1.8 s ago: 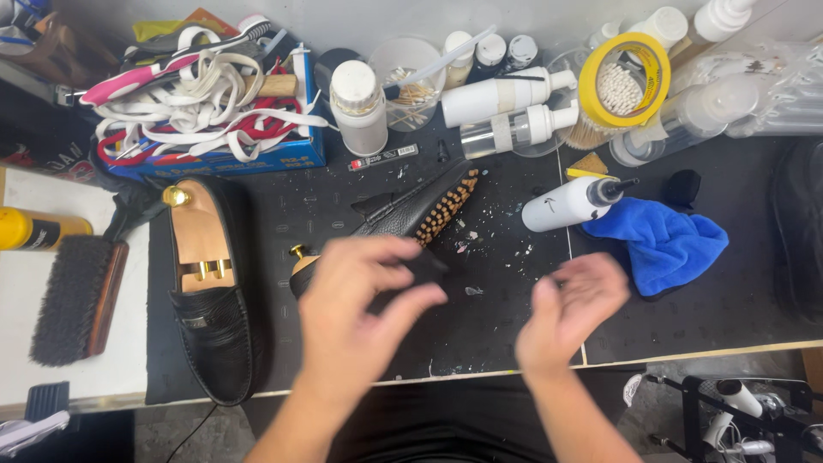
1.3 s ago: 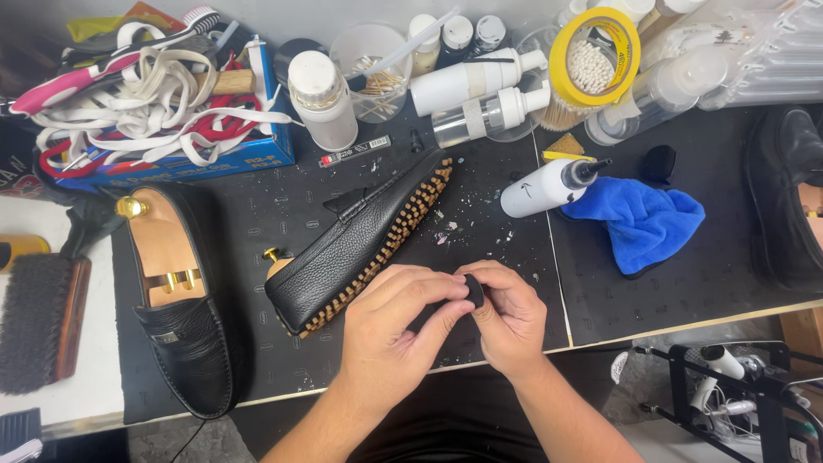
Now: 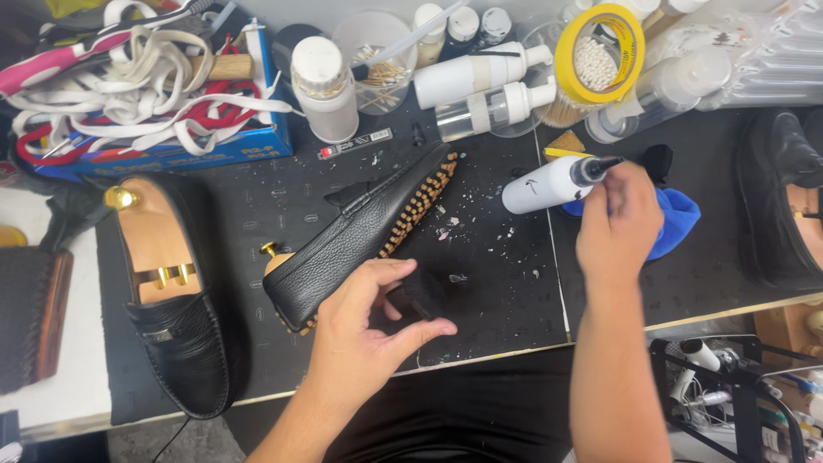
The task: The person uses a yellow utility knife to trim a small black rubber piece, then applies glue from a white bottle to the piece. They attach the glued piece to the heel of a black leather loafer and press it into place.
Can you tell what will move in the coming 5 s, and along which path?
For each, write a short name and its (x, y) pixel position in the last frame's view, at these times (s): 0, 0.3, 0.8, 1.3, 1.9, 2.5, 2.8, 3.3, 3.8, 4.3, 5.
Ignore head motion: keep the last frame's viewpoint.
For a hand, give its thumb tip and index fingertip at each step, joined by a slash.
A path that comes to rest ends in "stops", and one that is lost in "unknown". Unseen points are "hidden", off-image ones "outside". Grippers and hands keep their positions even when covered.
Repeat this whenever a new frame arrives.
small black rubber piece: (420, 295) (413, 289) (412, 284) (388, 281) (384, 275) (382, 274) (381, 276) (381, 274) (384, 274) stops
yellow utility knife: (564, 153) (551, 157) (691, 226) (424, 293) (411, 290) (413, 288) (420, 284) (419, 287) (421, 287) (423, 285) (429, 283)
left hand: (448, 330)/(408, 265) (443, 322)/(413, 263) (418, 303)/(400, 272) (406, 300)/(380, 258) (396, 297)/(371, 256) (394, 297)/(369, 258) (394, 297)/(367, 259) (389, 297)/(362, 257) (393, 299)/(366, 257) stops
right hand: (592, 183)/(596, 166) (555, 177)/(549, 151) (716, 226)/(740, 244) (439, 310)/(443, 295) (429, 302)/(430, 287) (431, 298)/(435, 284) (437, 292)/(439, 280) (438, 299)/(442, 287) (439, 295)/(443, 283) (439, 293)/(444, 280) (446, 292)/(450, 280)

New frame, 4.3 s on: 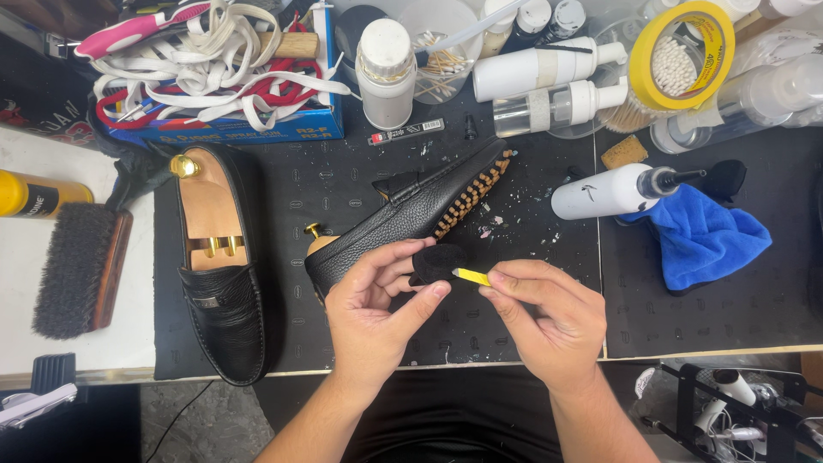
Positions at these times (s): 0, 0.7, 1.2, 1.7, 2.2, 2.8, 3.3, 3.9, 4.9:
small black rubber piece: (436, 264) (437, 264) (437, 268) (460, 281) (478, 281) (482, 288) (473, 280) stops
yellow utility knife: (475, 277) (480, 275) (484, 276) (523, 270) (531, 289) (529, 282) (519, 288) (491, 288) (503, 275)
left hand: (441, 290)/(421, 244) (440, 289)/(420, 244) (438, 292)/(425, 242) (452, 303)/(442, 269) (465, 302)/(459, 283) (470, 298)/(464, 285) (480, 305)/(469, 259) (477, 306)/(470, 259) (471, 303)/(469, 256)
right hand: (487, 286)/(494, 274) (493, 287)/(501, 275) (501, 283)/(506, 273) (521, 276)/(521, 260) (493, 299)/(503, 285) (503, 297)/(502, 287) (539, 284)/(543, 272) (505, 284)/(515, 279) (517, 268)/(527, 269)

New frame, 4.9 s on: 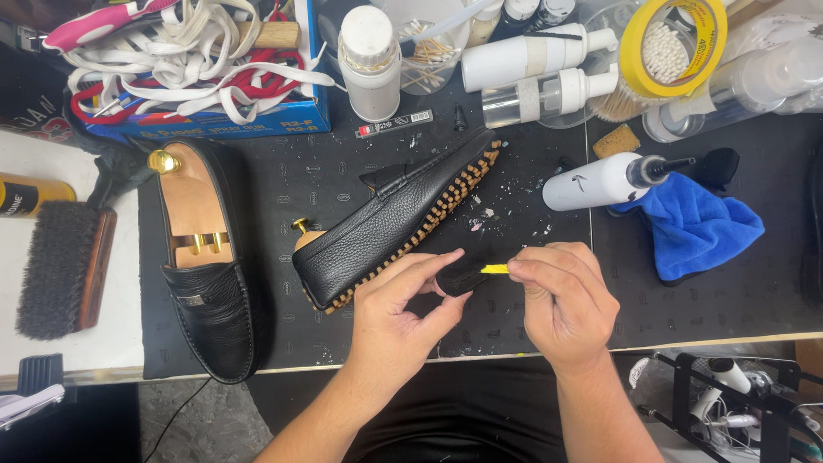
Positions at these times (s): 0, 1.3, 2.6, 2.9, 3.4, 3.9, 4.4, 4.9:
small black rubber piece: (460, 277) (465, 273) (454, 254) (454, 253) (446, 249) stops
yellow utility knife: (495, 269) (521, 269) (475, 265) (474, 264) (484, 268) stops
left hand: (463, 297)/(460, 250) (469, 293)/(452, 266) (465, 271)/(439, 256) (461, 269)/(435, 254) (457, 266)/(426, 250) stops
right hand: (510, 261)/(520, 263) (531, 274)/(523, 266) (483, 275)/(497, 271) (485, 277)/(497, 270) (493, 278)/(509, 272) stops

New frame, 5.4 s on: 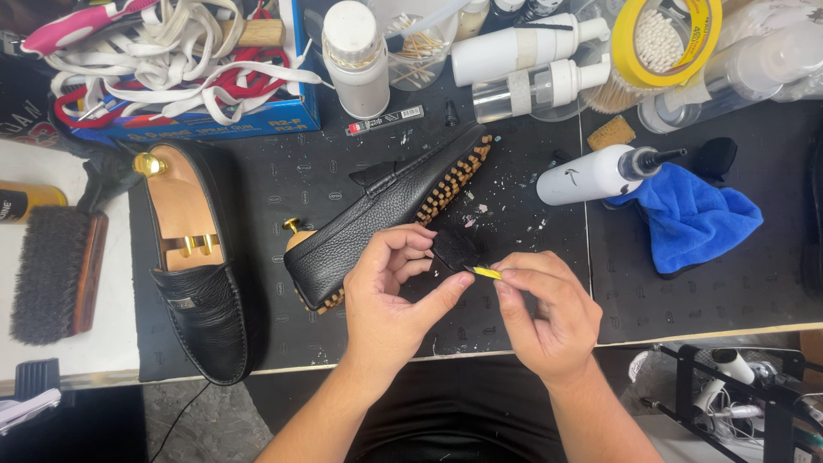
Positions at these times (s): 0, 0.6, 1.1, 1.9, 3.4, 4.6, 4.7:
small black rubber piece: (454, 251) (453, 253) (457, 258) (485, 266) (493, 224) (499, 230) (499, 230)
yellow utility knife: (486, 273) (489, 270) (497, 261) (521, 294) (531, 245) (533, 255) (531, 253)
left hand: (467, 279)/(430, 242) (464, 280)/(428, 242) (458, 283)/(439, 247) (476, 276)/(474, 265) (485, 261)/(496, 239) (494, 244)/(493, 254) (494, 246)/(494, 255)
right hand: (498, 277)/(511, 268) (502, 269)/(511, 265) (513, 263)/(522, 260) (486, 290)/(502, 269) (536, 254)/(533, 240) (520, 250)/(525, 251) (519, 248)/(524, 248)

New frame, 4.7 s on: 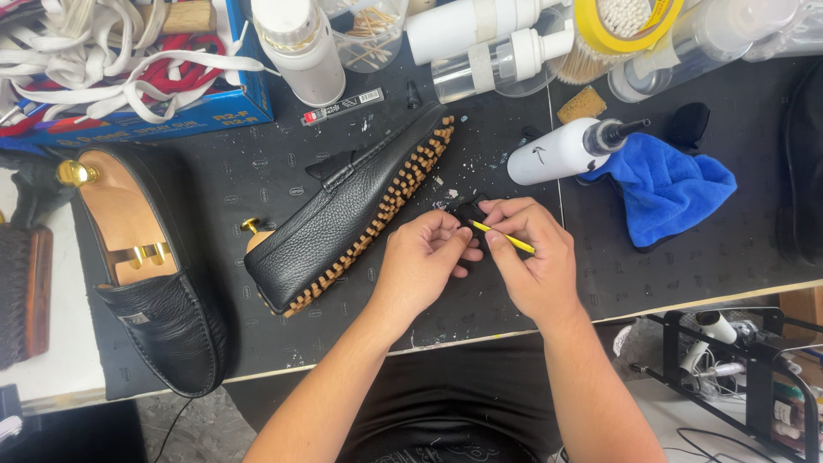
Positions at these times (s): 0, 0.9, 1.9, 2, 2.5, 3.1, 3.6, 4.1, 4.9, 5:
yellow utility knife: (504, 237) (506, 241) (506, 246) (506, 246) (489, 237) stops
left hand: (468, 231)/(468, 239) (464, 234)/(462, 243) (460, 239)/(450, 248) (460, 239)/(449, 248) (461, 239)/(453, 250) (458, 240)/(453, 253) stops
right hand: (492, 231)/(497, 232) (490, 237)/(504, 238) (491, 244)/(503, 243) (491, 244)/(504, 243) (475, 234)/(485, 228) (476, 235)/(487, 230) (472, 234)/(487, 231) (469, 229)/(481, 226) (467, 231)/(483, 230) (470, 236)/(486, 235)

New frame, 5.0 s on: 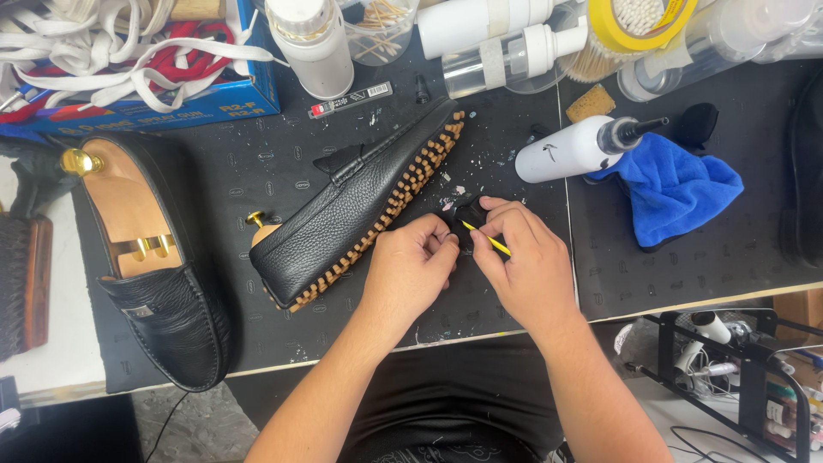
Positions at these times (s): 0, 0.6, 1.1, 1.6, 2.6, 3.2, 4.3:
yellow utility knife: (489, 239) (505, 239) (501, 227) (503, 227) (497, 228) (500, 234) (479, 223)
left hand: (455, 239)/(453, 249) (463, 230)/(460, 244) (462, 230)/(457, 242) (460, 233)/(453, 243) (457, 234)/(451, 246) (455, 239)/(449, 244) (451, 224)/(447, 229)
right hand: (473, 235)/(489, 234) (485, 233)/(502, 234) (486, 223)/(488, 215) (489, 221)/(489, 217) (483, 225)/(482, 215) (485, 229)/(484, 224) (463, 215)/(465, 205)

